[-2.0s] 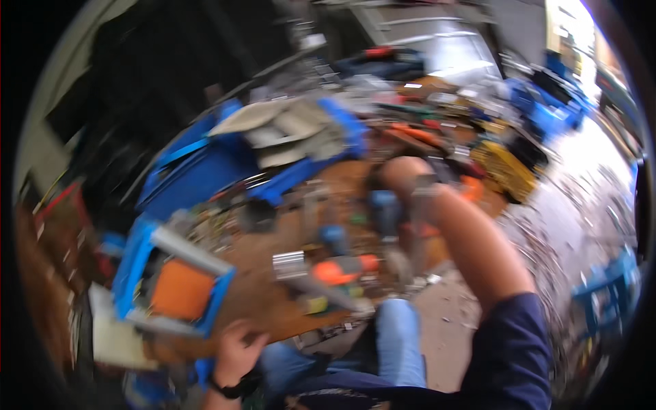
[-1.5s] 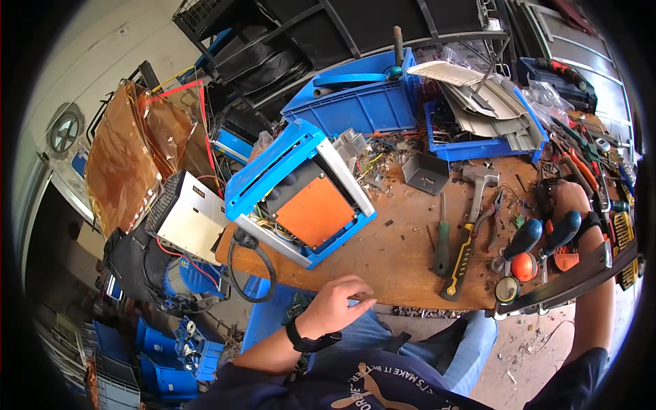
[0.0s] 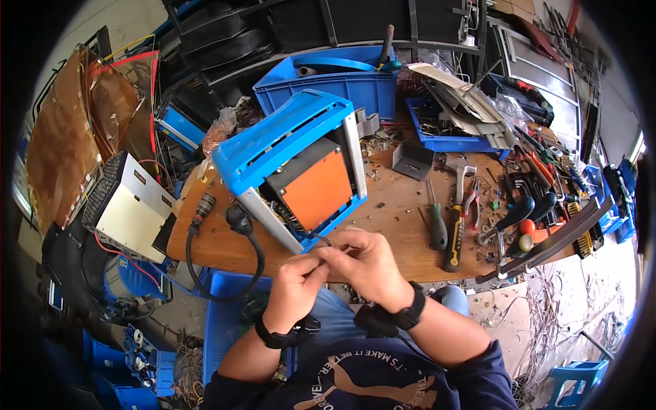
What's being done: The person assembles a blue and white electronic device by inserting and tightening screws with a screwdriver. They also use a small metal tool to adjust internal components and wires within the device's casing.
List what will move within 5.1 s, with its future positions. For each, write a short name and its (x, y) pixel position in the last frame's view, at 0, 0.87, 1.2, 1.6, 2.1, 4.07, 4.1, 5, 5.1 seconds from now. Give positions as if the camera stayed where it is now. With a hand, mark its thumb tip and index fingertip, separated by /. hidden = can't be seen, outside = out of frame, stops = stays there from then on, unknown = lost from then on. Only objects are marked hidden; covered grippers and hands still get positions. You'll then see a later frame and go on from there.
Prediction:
dark L-shaped hex key: (323, 241) (290, 181) (291, 179) (290, 179) (289, 178) hidden hidden (319, 214) (317, 211)
left hand: (327, 264)/(326, 267) (232, 203)/(222, 176) (250, 212)/(237, 168) (261, 208)/(253, 144) (266, 190)/(257, 136) (265, 181)/(261, 131) (264, 180)/(260, 130) (292, 194)/(309, 202) (288, 189)/(305, 196)
right hand: (322, 251)/(323, 251) (287, 182)/(280, 196) (290, 182)/(285, 196) (290, 190)/(292, 193) (293, 185)/(295, 185) (319, 152)/(323, 148) (320, 151)/(324, 148) (333, 229)/(331, 229) (328, 223)/(326, 239)

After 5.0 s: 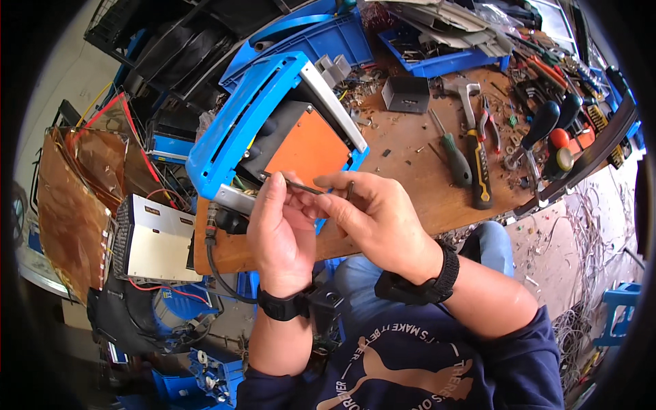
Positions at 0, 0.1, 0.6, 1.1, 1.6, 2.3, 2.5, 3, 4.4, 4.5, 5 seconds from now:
dark L-shaped hex key: (305, 188) (303, 185) (286, 179) (282, 174) (283, 173) (297, 171) (288, 175) (287, 175) (296, 174) (292, 175) (270, 170)
left hand: (268, 176)/(291, 178) (264, 172)/(286, 173) (252, 166)/(271, 166) (252, 161)/(272, 168) (260, 160)/(274, 161) (258, 156)/(276, 157) (258, 158)/(274, 153) (258, 156)/(271, 149) (260, 160)/(277, 152) (259, 160)/(277, 151) (257, 163)/(277, 171)
right hand: (324, 201)/(325, 200) (316, 196)/(323, 214) (299, 185)/(320, 217) (288, 180)/(306, 206) (308, 191)/(325, 192) (293, 203)/(306, 224) (332, 190)/(334, 178) (290, 188)/(327, 216) (320, 156)/(319, 196) (301, 178)/(305, 209) (312, 204)/(303, 176)

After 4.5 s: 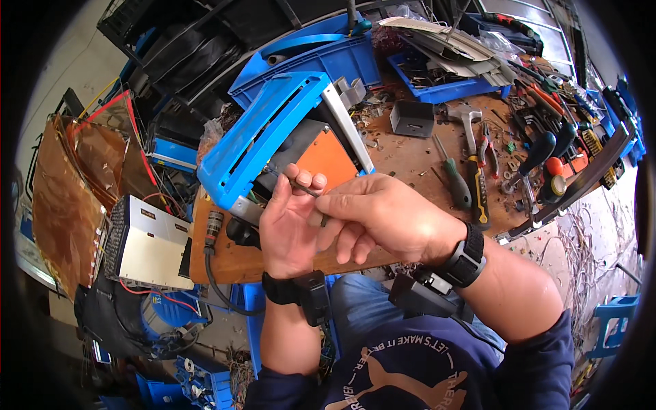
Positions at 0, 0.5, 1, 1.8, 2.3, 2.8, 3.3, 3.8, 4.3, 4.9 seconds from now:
dark L-shaped hex key: (309, 192) (287, 186) (310, 200) (311, 191) (309, 188) (307, 183) (306, 193) stops
left hand: (274, 175)/(295, 167) (272, 177)/(293, 187) (271, 181)/(290, 178) (278, 171)/(299, 175) (284, 177)/(307, 179) (284, 175)/(305, 174) (280, 183)/(297, 178) (276, 172)/(293, 186) (285, 177)/(304, 185) (279, 176)/(297, 175)
right hand: (320, 196)/(319, 225) (329, 221)/(322, 194) (324, 184)/(309, 218) (331, 170)/(333, 208) (313, 182)/(321, 208) (309, 170)/(325, 196) (306, 187)/(319, 206) (295, 196)/(323, 213) (301, 195)/(329, 212) (303, 174)/(323, 206)

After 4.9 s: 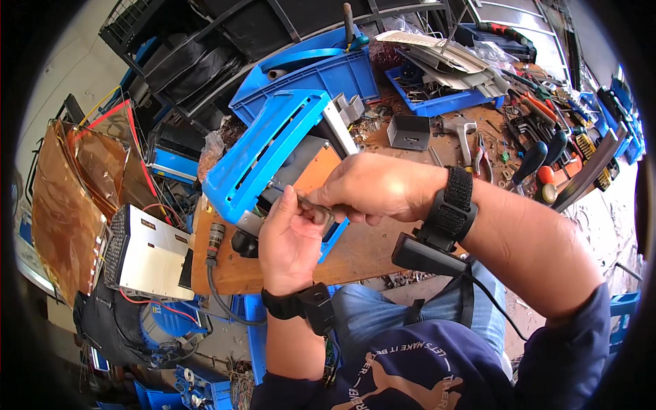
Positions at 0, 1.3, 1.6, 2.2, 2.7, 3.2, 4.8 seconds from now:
dark L-shaped hex key: (306, 203) (309, 206) (311, 204) (298, 203) (312, 205) (312, 200) (311, 189)
left hand: (283, 191)/(300, 190) (276, 189)/(293, 190) (273, 188)/(293, 188) (279, 189)/(291, 192) (279, 192)/(296, 189) (293, 186)/(311, 201) (308, 185)/(324, 185)
right hand: (307, 190)/(326, 220) (317, 194)/(318, 227) (312, 219)/(319, 247) (335, 226)/(315, 202) (321, 193)/(322, 223) (339, 211)/(352, 210) (368, 214)/(323, 185)

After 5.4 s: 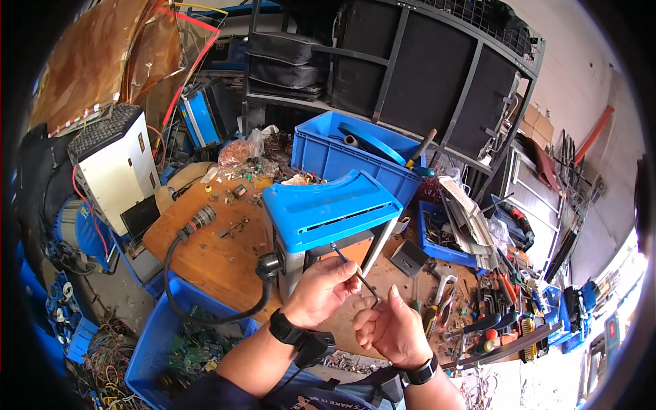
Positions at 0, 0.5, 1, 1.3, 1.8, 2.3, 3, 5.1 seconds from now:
dark L-shaped hex key: (362, 278) (360, 276) (345, 267) (337, 272) (344, 283) (391, 300) (387, 314) hidden
left hand: (349, 263)/(356, 269) (350, 264)/(357, 268) (323, 242)/(338, 249) (324, 234)/(330, 243) (326, 236)/(336, 239) (322, 238)/(335, 240) (322, 237)/(331, 241) (277, 208)/(282, 214)
right hand: (396, 290)/(358, 312) (386, 287)/(353, 308) (363, 312)/(361, 282) (351, 320)/(352, 301) (363, 331)/(363, 314) (412, 333)/(397, 319) (407, 339)/(396, 331) (487, 324)/(484, 317)

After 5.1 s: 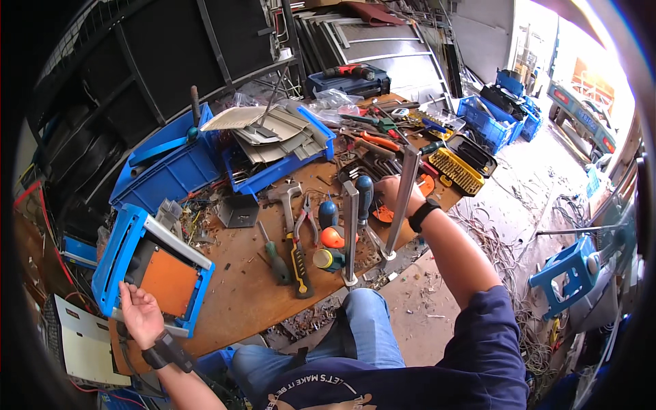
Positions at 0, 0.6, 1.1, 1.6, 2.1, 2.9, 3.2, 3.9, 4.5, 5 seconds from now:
small metal screw: hidden hidden hidden hidden hidden (137, 286) (142, 277) (172, 284) hidden hidden
yellow wire: hidden hidden hidden hidden hidden hidden hidden (124, 297) (120, 285) (128, 271)
left hand: (117, 284)/(124, 284) (124, 289)/(133, 277) (97, 291)/(93, 282) (111, 266)/(108, 252) (115, 271)/(108, 253) (113, 270)/(108, 253) (111, 271)/(108, 255) (95, 273)/(98, 260) stops
right hand: (385, 195)/(377, 191) (481, 315)/(475, 305) (148, 308)/(165, 304) (132, 285)/(146, 287) (133, 288)/(145, 286) (142, 289)/(144, 287) (144, 276)/(144, 281) (171, 280)/(167, 284) (120, 279)/(121, 287) (125, 282)/(132, 291)

